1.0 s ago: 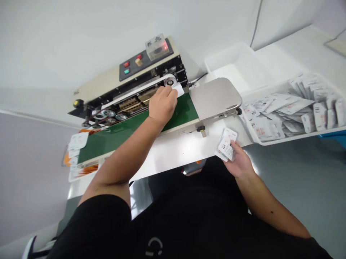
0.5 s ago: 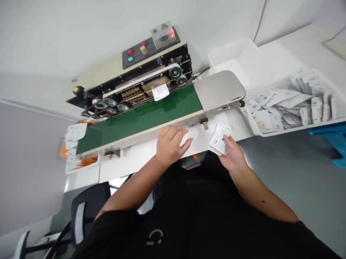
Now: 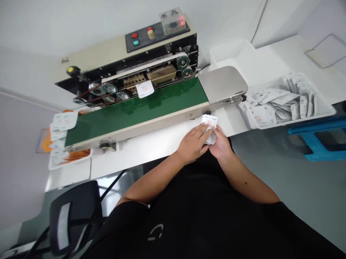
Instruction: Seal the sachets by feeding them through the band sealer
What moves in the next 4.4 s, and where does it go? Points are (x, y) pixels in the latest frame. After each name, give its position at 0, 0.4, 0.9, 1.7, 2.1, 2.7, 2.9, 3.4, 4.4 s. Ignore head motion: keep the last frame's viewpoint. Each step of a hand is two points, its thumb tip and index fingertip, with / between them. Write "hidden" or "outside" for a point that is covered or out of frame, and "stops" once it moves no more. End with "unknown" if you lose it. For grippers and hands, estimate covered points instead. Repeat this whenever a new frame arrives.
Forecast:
white sachet: hidden (208, 125) (206, 115) (185, 74) (173, 80) (73, 118) stops
white sachet: hidden hidden hidden hidden hidden hidden hidden (202, 132) (212, 81)
small stack of white sachets: (209, 130) (210, 136) (210, 134) (224, 132) (221, 134) (212, 135) (206, 140) (202, 145) (213, 134)
left hand: (208, 145)/(212, 131) (209, 144)/(214, 140) (198, 117)/(206, 114) (191, 74)/(189, 74) (188, 88)/(182, 80) (210, 143)/(213, 132) (207, 140)/(208, 124) (201, 140)/(204, 127) (196, 87)/(199, 90)
right hand: (212, 126)/(211, 125) (210, 127)/(205, 124) (214, 128)/(211, 124) (228, 127)/(224, 123) (225, 128)/(222, 124) (211, 130)/(212, 127) (205, 134)/(205, 131) (207, 132)/(203, 132) (217, 127)/(216, 128)

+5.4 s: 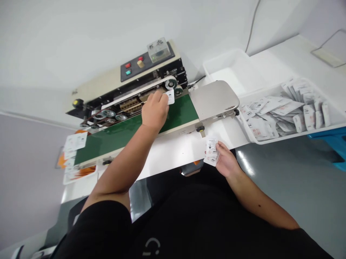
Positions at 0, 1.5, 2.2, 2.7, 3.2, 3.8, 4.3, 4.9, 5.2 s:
white sachet: (169, 97) (83, 140) stops
white sachet: hidden (180, 162) (170, 149) (182, 101) (179, 91) (92, 135) stops
small stack of white sachets: (211, 152) (194, 165) hidden hidden hidden hidden hidden hidden hidden
white sachet: hidden hidden (199, 160) (207, 155) (212, 153) (208, 155) (194, 157) (188, 156) (189, 156)
left hand: (165, 104)/(167, 104) (188, 159)/(193, 150) (183, 145)/(186, 141) (177, 104)/(182, 104) (175, 97)/(176, 101) (167, 131)/(164, 123) (187, 167)/(188, 160) (184, 161)/(189, 155) (185, 157)/(188, 154)
right hand: (215, 144)/(215, 143) (197, 151)/(195, 149) (200, 151)/(201, 148) (208, 147)/(209, 144) (213, 144)/(214, 142) (209, 147)/(210, 144) (196, 149)/(196, 146) (189, 154)/(189, 147) (191, 155)/(191, 148)

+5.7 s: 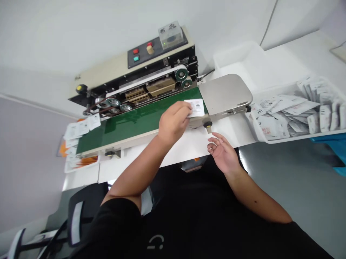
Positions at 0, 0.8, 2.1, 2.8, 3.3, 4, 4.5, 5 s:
white sachet: (195, 108) (192, 80) (53, 137) (53, 137) (53, 137) (53, 137) (53, 137) hidden
bunch of white sachets: hidden hidden (320, 105) (328, 107) (335, 104) outside (204, 161) (200, 159)
white sachet: hidden hidden hidden hidden hidden hidden (198, 147) (180, 141)
left hand: (186, 113)/(191, 116) (182, 88)/(182, 91) (178, 158)/(179, 157) (179, 160)/(181, 160) (178, 159)/(181, 159) (184, 158)/(186, 158) (196, 149)/(198, 147) (178, 139)/(180, 140)
right hand: (219, 139)/(214, 135) (231, 136)/(226, 132) (300, 122)/(341, 94) (322, 115)/(332, 104) unknown

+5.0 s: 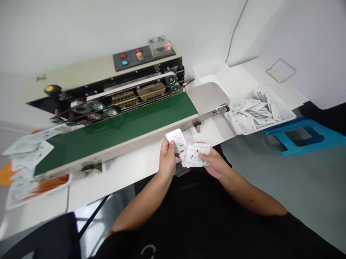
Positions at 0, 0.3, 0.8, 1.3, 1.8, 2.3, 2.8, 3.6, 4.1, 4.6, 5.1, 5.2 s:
bunch of white sachets: (196, 155) (199, 153) (203, 153) (208, 150) (216, 147) (216, 147) (209, 146) (204, 144) (205, 146) (203, 147) (201, 141) (203, 141)
white sachet: (176, 140) (167, 138) (172, 138) (187, 107) (187, 86) (175, 88) (80, 124) stops
white sachet: hidden hidden hidden hidden hidden hidden hidden hidden hidden (213, 130) (196, 86) (193, 84)
left hand: (174, 139)/(174, 140) (170, 139)/(166, 137) (178, 140)/(164, 128) (180, 112)/(177, 115) (176, 92)/(176, 96) (170, 94)/(171, 95) (189, 143)/(186, 138) (203, 149)/(203, 137) (202, 146)/(207, 140) (202, 137)/(205, 136) (179, 95)/(178, 98) (177, 93)/(176, 95)
right hand: (198, 154)/(197, 144) (200, 152)/(200, 143) (205, 152)/(204, 143) (211, 149)/(209, 141) (219, 145)/(216, 138) (219, 145)/(216, 139) (211, 144)/(208, 136) (204, 137)/(201, 135) (205, 136)/(198, 137) (202, 139)/(201, 136) (204, 139)/(203, 135) (205, 139)/(204, 135)

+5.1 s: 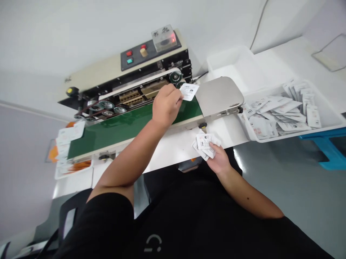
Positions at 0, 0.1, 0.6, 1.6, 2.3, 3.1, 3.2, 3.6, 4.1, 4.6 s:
bunch of white sachets: (205, 145) (206, 144) (209, 145) (203, 149) (201, 154) (205, 149) (206, 148) (206, 148) (207, 150) (204, 149)
white sachet: (189, 91) (188, 87) (177, 87) (88, 129) (88, 129) (88, 129) (88, 129) (88, 129) hidden hidden
white sachet: hidden hidden hidden hidden (203, 145) (188, 90) (185, 88) (189, 88) (175, 89) (153, 99)
left hand: (181, 96)/(181, 98) (180, 92)/(179, 95) (174, 92)/(173, 95) (199, 155)/(202, 146) (199, 148)/(202, 143) (177, 96)/(180, 96) (176, 94)/(179, 94) (180, 92)/(180, 98) (169, 96)/(172, 97) (190, 154)/(190, 149)
right hand: (208, 143)/(208, 138) (209, 143)/(209, 138) (211, 143)/(210, 137) (195, 150)/(198, 143) (198, 149)/(201, 143) (207, 145)/(208, 139) (208, 144)/(209, 139) (209, 144)/(210, 138) (209, 146)/(209, 140) (205, 146)/(206, 140)

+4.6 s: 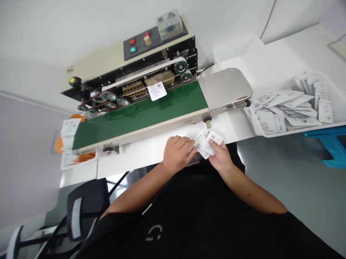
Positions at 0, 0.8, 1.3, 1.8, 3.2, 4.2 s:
bunch of white sachets: (208, 143) (206, 148) (204, 148) (211, 148) (204, 138) (212, 137)
white sachet: (215, 139) (208, 144) (204, 107) (192, 81) (137, 99) (137, 99)
white sachet: hidden hidden hidden hidden (206, 136) (193, 77)
left hand: (194, 148)/(194, 143) (201, 149)/(206, 145) (193, 114)/(199, 109) (185, 85)/(185, 87) (204, 154)/(211, 149) (184, 82)/(186, 85)
right hand: (209, 140)/(210, 135) (218, 137)/(204, 135) (207, 142)/(207, 136) (215, 142)/(215, 136) (212, 138)/(213, 135) (218, 138)/(221, 133)

